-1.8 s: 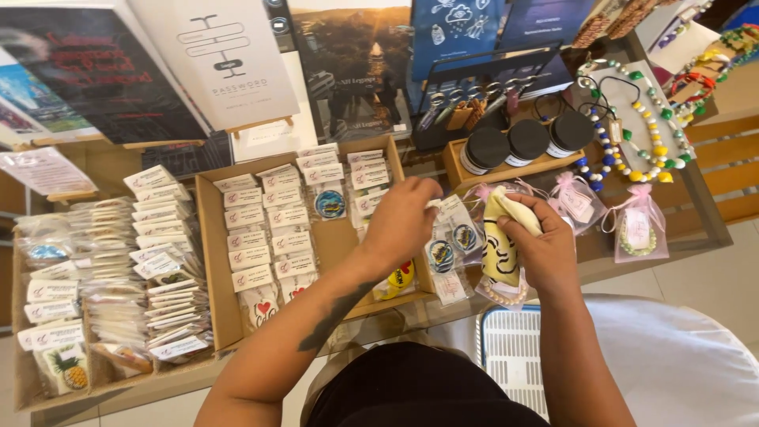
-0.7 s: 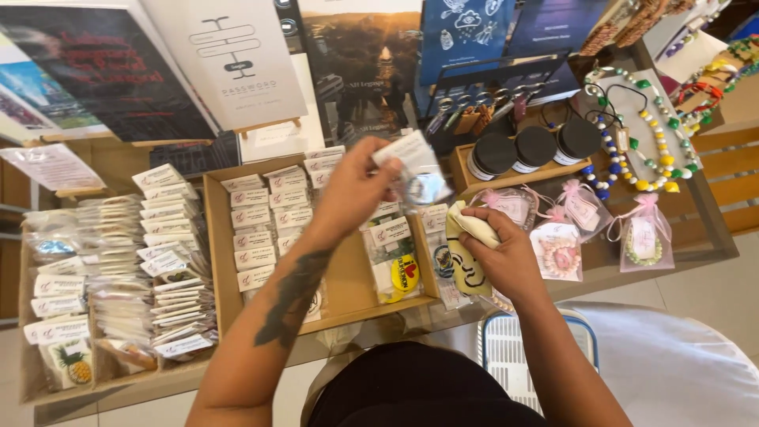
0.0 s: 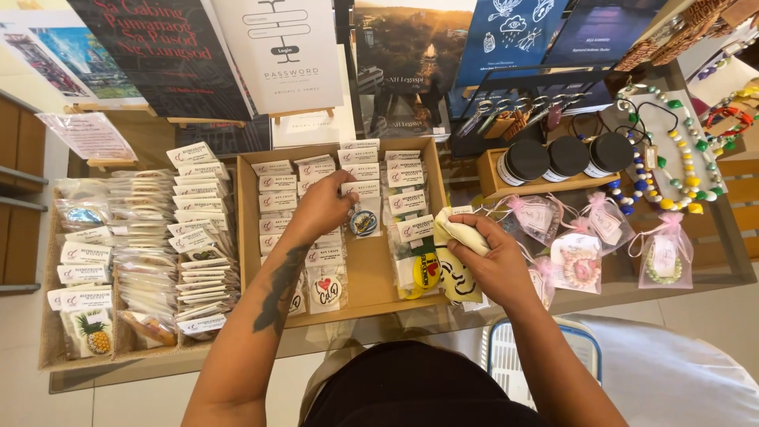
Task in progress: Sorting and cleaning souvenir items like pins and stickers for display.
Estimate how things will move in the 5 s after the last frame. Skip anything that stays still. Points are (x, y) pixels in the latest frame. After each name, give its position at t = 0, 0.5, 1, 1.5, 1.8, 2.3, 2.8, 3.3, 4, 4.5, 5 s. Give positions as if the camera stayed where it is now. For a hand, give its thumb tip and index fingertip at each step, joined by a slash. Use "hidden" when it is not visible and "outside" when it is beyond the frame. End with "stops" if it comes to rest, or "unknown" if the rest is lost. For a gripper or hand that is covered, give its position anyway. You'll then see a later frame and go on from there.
yellow cloth with black pattern: (458, 255) (461, 257) (465, 254) (537, 248) (538, 254) (532, 247) (444, 252) (415, 254) (410, 245) (405, 242) (412, 237)
packaged round blue keychain: (481, 248) (481, 248) (481, 248) (481, 248) (481, 248) (509, 211) (393, 179) (350, 222) (356, 219) stops
left hand: (356, 196)/(352, 182) (358, 222)/(359, 199) (356, 230)/(365, 213) (459, 219)/(463, 206) (460, 227)/(460, 222) (483, 211)/(482, 199) (382, 157)/(377, 152) (350, 202)/(346, 190) (335, 222)/(347, 197) (342, 237)/(354, 209) (352, 246)/(357, 222)
right hand: (449, 245)/(451, 223) (451, 248)/(452, 225) (461, 246)/(462, 224) (541, 230)/(547, 206) (541, 237)/(546, 216) (535, 230)/(541, 210) (436, 245)/(436, 221) (412, 245)/(413, 221) (406, 245)/(405, 220) (406, 246)/(403, 220) (410, 240)/(408, 215)

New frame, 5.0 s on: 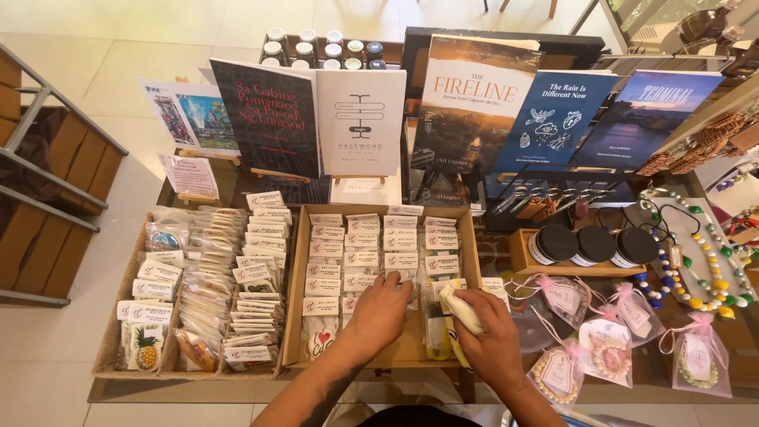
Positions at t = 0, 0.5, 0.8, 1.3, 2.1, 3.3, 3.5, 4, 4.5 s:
yellow cloth with black pattern: (459, 311) (536, 308) (543, 335) (533, 345) (491, 325) (460, 324) (462, 322) (460, 313) (568, 331)
packaged round blue keychain: (495, 291) (495, 291) (495, 291) (532, 347) (442, 255) (410, 285) (409, 285) (412, 292) (412, 292)
left hand: (397, 311)/(404, 288) (458, 302)/(458, 282) (502, 301)/(506, 290) (510, 310)/(506, 304) (432, 260)/(427, 238) (389, 311)/(403, 288) (388, 311)/(403, 289) (440, 308)/(452, 280) (511, 301)/(521, 285)
right hand: (456, 313)/(458, 289) (544, 295)/(552, 277) (549, 318)/(555, 303) (537, 329)/(539, 314) (491, 315)/(493, 294) (458, 313)/(463, 292) (462, 313)/(466, 292) (459, 306)/(467, 281) (572, 317)/(581, 298)

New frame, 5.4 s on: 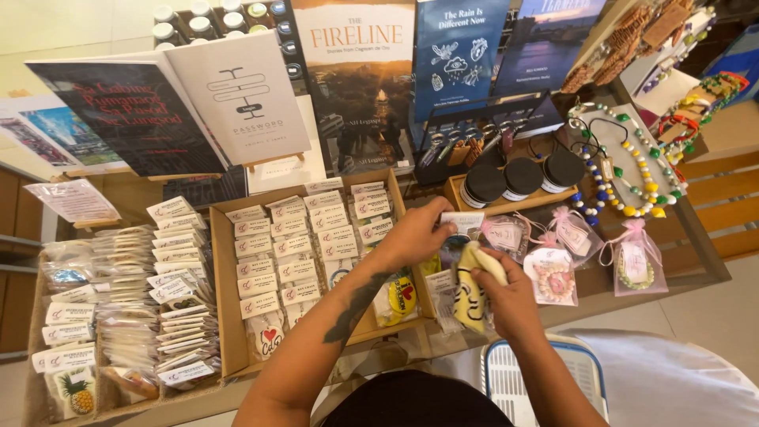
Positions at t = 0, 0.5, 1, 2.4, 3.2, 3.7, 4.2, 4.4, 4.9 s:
yellow cloth with black pattern: (473, 285) (396, 287) (379, 295) (465, 273) (559, 273) (551, 272) (497, 321) (461, 310) (350, 307)
packaged round blue keychain: (459, 235) (343, 239) (335, 296) stops
packaged white keychain with red heart: (442, 299) (442, 299) (442, 299) (442, 299) (442, 299) (466, 272) (448, 260) (417, 251) (264, 274)
left hand: (452, 228)/(449, 219) (336, 242)/(332, 217) (325, 296)/(316, 275) (404, 290)/(408, 249) (442, 293)/(444, 270) (459, 269)/(461, 253) (447, 251)/(448, 241) (414, 252)/(412, 225) (278, 280)/(289, 269)
right hand: (475, 271)/(478, 253) (394, 279)/(396, 253) (375, 288)/(377, 263) (473, 256)/(477, 236) (576, 259)/(581, 243) (564, 259)/(569, 244) (481, 292)/(471, 256) (442, 283)/(438, 258) (339, 283)/(338, 260)

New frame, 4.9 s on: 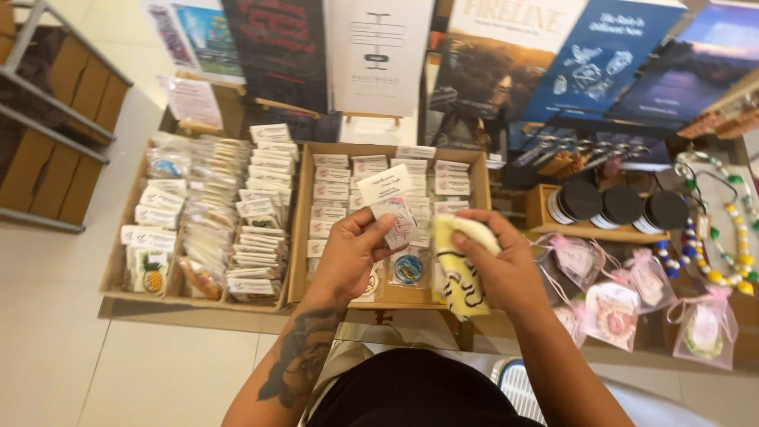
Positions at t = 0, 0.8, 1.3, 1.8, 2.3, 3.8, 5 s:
yellow cloth with black pattern: (459, 264) (432, 269) (448, 254) (430, 282) (410, 282) (461, 282) (478, 297)
packaged white keychain with red heart: (390, 206) (324, 211) (354, 218) (366, 219) (362, 269) (363, 252) (358, 266)
cardboard tray of keychains: (394, 227) (394, 227) (394, 227) (394, 227) (394, 227) (394, 227) (378, 226)
left hand: (391, 218)/(401, 212) (316, 198)/(354, 182) (336, 200)/(377, 197) (367, 227)/(373, 221) (348, 272)/(348, 246) (389, 284)/(389, 259) (266, 273)/(259, 261)
right hand: (458, 238)/(457, 217) (427, 264)/(428, 237) (442, 238)/(438, 227) (396, 248)/(395, 239) (382, 252)/(373, 230) (445, 245)/(443, 229) (458, 266)/(484, 222)

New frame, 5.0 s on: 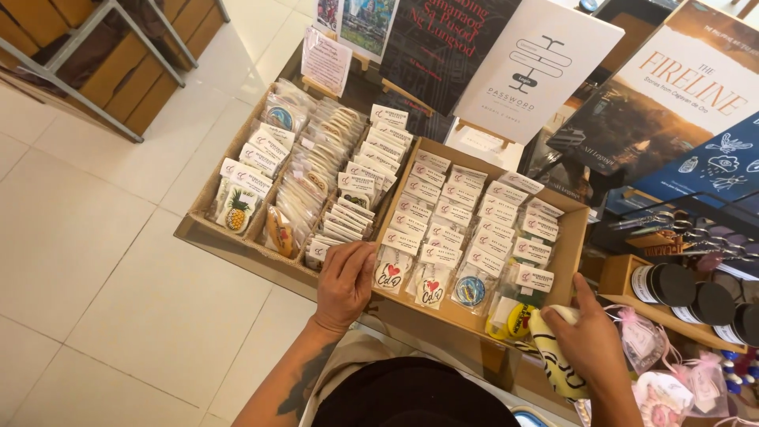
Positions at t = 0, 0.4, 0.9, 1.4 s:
yellow cloth with black pattern: (555, 348) (553, 348) (568, 345) (666, 368)
cardboard tray of keychains: (472, 244) (478, 243) (492, 247) (510, 256)
left hand: (373, 256)/(372, 243) (378, 258)/(377, 248) (431, 274)/(436, 261) (519, 348)/(523, 329)
right hand: (545, 310)/(581, 276) (545, 308)/(580, 273) (565, 309)/(581, 289) (682, 362)/(687, 340)

